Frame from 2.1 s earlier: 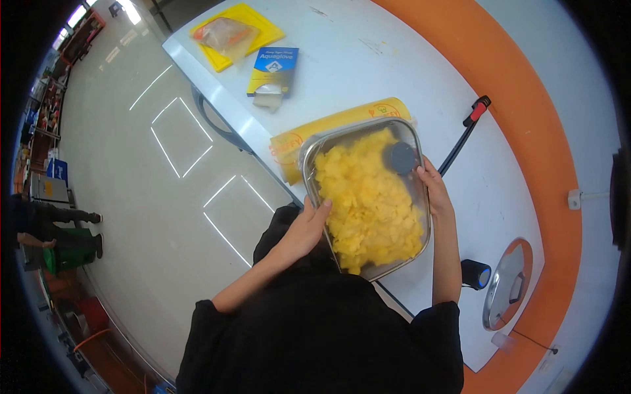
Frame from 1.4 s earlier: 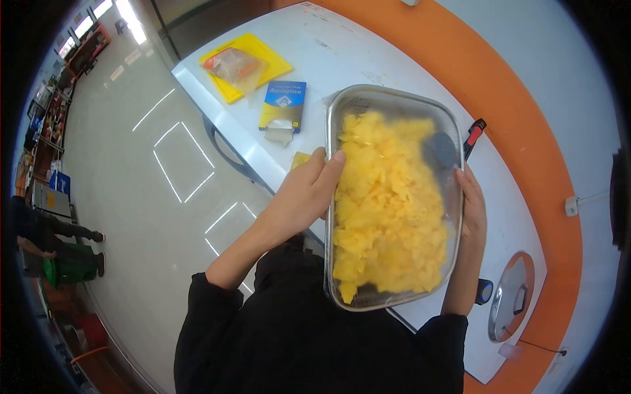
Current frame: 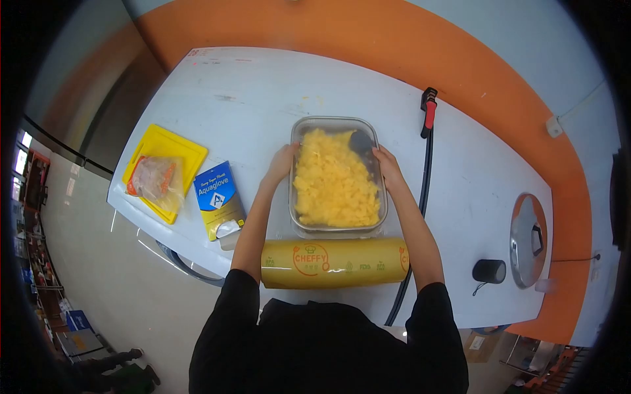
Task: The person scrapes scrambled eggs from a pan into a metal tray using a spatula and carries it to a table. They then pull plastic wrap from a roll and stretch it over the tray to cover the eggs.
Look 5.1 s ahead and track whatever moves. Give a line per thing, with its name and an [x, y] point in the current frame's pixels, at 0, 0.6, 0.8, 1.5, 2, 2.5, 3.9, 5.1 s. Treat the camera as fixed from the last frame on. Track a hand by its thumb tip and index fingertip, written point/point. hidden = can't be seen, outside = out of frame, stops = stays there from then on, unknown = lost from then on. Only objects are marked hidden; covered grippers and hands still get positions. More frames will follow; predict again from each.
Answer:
metal tray of scrambled eggs: [337, 175] [342, 167] [341, 192] stops
yellow plastic wrap roll: [335, 263] [335, 263] [340, 255] [336, 279] [338, 280] [339, 282] [339, 289] [337, 291]
left hand: [295, 141]/[297, 153] [298, 158]/[301, 173] [302, 223]/[295, 229] [315, 256]/[304, 254] [318, 259]/[314, 254] [330, 272]/[334, 256] [340, 271]/[321, 267] [293, 251]/[300, 257]
right hand: [373, 148]/[367, 145] [385, 140]/[383, 140] [396, 192]/[391, 195] [391, 264]/[389, 250] [363, 254]/[363, 253] [359, 258]/[360, 261] [357, 263]/[360, 263] [338, 271]/[342, 271]

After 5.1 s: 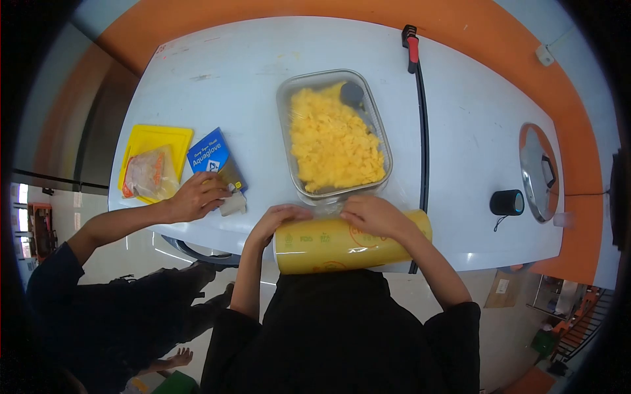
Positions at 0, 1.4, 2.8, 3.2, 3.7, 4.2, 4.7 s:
yellow plastic wrap roll: [352, 242] [354, 251] [353, 249] [352, 243] [349, 236] [343, 189] [331, 177]
left hand: [296, 206]/[306, 212] [293, 237]/[305, 237] [323, 207]/[322, 206] [271, 242]/[277, 249] [268, 266]/[260, 250] [251, 199]/[253, 169] [263, 181]/[253, 149]
right hand: [347, 217]/[352, 217] [293, 207]/[298, 210] [339, 228]/[339, 217] [421, 220]/[412, 219] [438, 221]/[423, 214] [439, 169]/[420, 169] [429, 171]/[409, 171]

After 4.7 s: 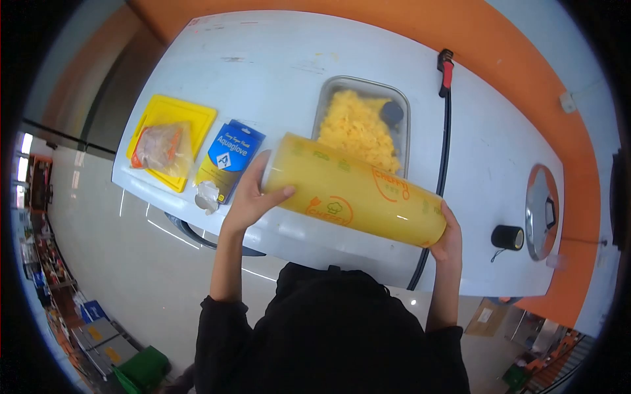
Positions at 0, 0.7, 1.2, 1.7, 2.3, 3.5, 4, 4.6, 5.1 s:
yellow plastic wrap roll: [356, 192] [357, 176] [365, 190] [347, 223] [337, 237] [375, 258] [364, 264] [357, 254] [370, 256]
left hand: [293, 187]/[285, 151] [297, 168]/[290, 131] [321, 190]/[315, 148] [269, 189]/[292, 170] [277, 186]/[308, 178] [362, 205]/[365, 204] [374, 198]/[376, 188] [359, 206]/[362, 190] [366, 209]/[365, 194]
right hand: [445, 201]/[426, 197] [461, 197]/[441, 193] [444, 217]/[422, 209] [428, 249]/[414, 235] [311, 183]/[302, 178] [428, 206]/[368, 198] [399, 220]/[357, 217] [364, 213]/[350, 205] [390, 224]/[378, 223]

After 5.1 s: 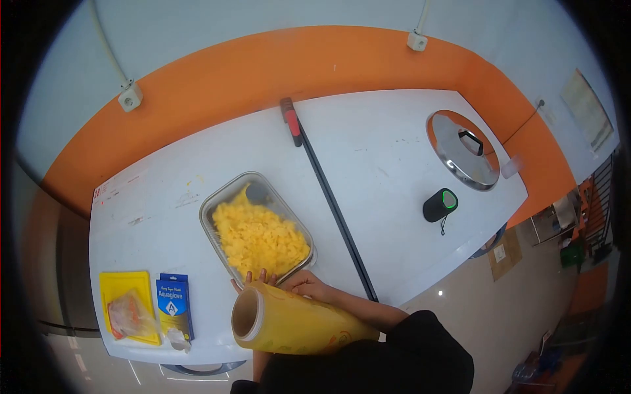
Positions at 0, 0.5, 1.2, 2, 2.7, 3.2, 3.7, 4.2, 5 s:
metal tray of scrambled eggs: [257, 232] [257, 232] [257, 232] [257, 228] [254, 224] [258, 217] [256, 219] [257, 218] [254, 230]
yellow plastic wrap roll: [303, 323] [302, 319] [290, 323] [300, 328] [290, 331] [286, 336] [288, 326] [290, 323] [299, 331]
left hand: [279, 289]/[272, 279] [275, 290]/[272, 280] [259, 285]/[257, 277] [277, 288]/[271, 287] [263, 270]/[263, 270] [255, 262]/[261, 253] [257, 274]/[233, 265] [261, 274]/[236, 262] [254, 274]/[226, 262]
right hand: [293, 294]/[286, 298] [305, 288]/[314, 294] [293, 296]/[295, 297] [311, 306]/[319, 302] [299, 306]/[309, 303] [296, 314]/[309, 306] [268, 287]/[268, 291] [266, 293]/[270, 298] [283, 296]/[286, 297]

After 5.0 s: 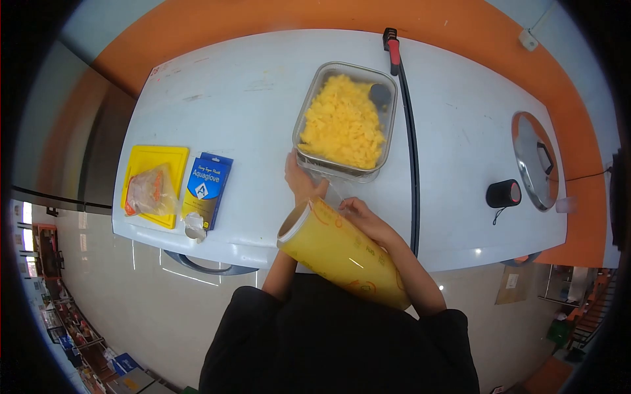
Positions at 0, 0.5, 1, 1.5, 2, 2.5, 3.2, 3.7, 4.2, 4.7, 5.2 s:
metal tray of scrambled eggs: [346, 119] [351, 127] [351, 127] [351, 127] [353, 128] [346, 126] [347, 126] [355, 114] [382, 115] stops
yellow plastic wrap roll: [344, 255] [343, 255] [347, 264] [348, 265] [349, 268] [357, 262] [355, 260] [357, 263] [362, 271] [358, 268] [369, 272]
left hand: [318, 173]/[293, 148] [349, 208]/[357, 202] [353, 199]/[359, 192] [363, 215]/[372, 210] [364, 203]/[366, 204] [369, 200]/[367, 200] [365, 200]/[367, 200] [371, 169]/[385, 162] [366, 170]/[383, 168] [386, 203]/[381, 197] [380, 198]/[377, 194]
right hand: [345, 208]/[346, 210] [343, 214]/[341, 222] [374, 210]/[379, 204] [363, 225]/[359, 227] [378, 244]/[375, 250] [371, 206]/[367, 211] [385, 207]/[379, 216] [388, 212]/[395, 227] [385, 222]/[390, 237] [374, 239]/[381, 248] [370, 260]/[375, 267]

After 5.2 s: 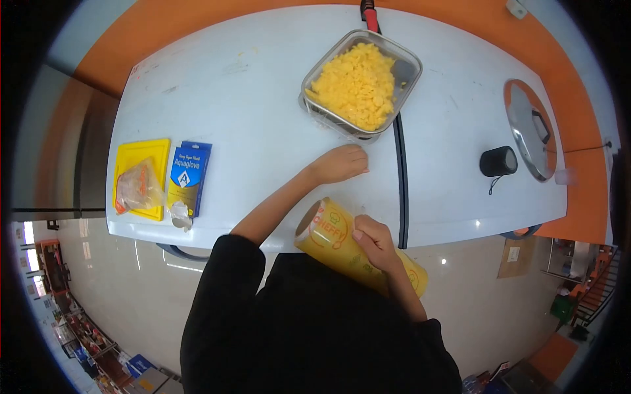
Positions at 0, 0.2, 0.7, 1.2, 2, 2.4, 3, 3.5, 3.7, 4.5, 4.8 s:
left hand: [365, 172]/[362, 168] [314, 141]/[316, 133] [322, 119]/[322, 124] [352, 180]/[350, 188] [352, 210]/[349, 205] [328, 207]/[327, 207] [318, 116]/[318, 118] [319, 115]/[316, 118] [320, 107]/[315, 111] [366, 133]/[370, 106] [321, 121]/[325, 105]
right hand: [355, 239]/[361, 246] [352, 243]/[355, 242] [347, 214]/[349, 210] [346, 180]/[357, 195] [430, 129]/[438, 151] [422, 177]/[423, 178] [357, 138]/[353, 136] [373, 184]/[371, 173] [389, 202]/[390, 193] [361, 211]/[360, 212] [358, 212]/[358, 214]

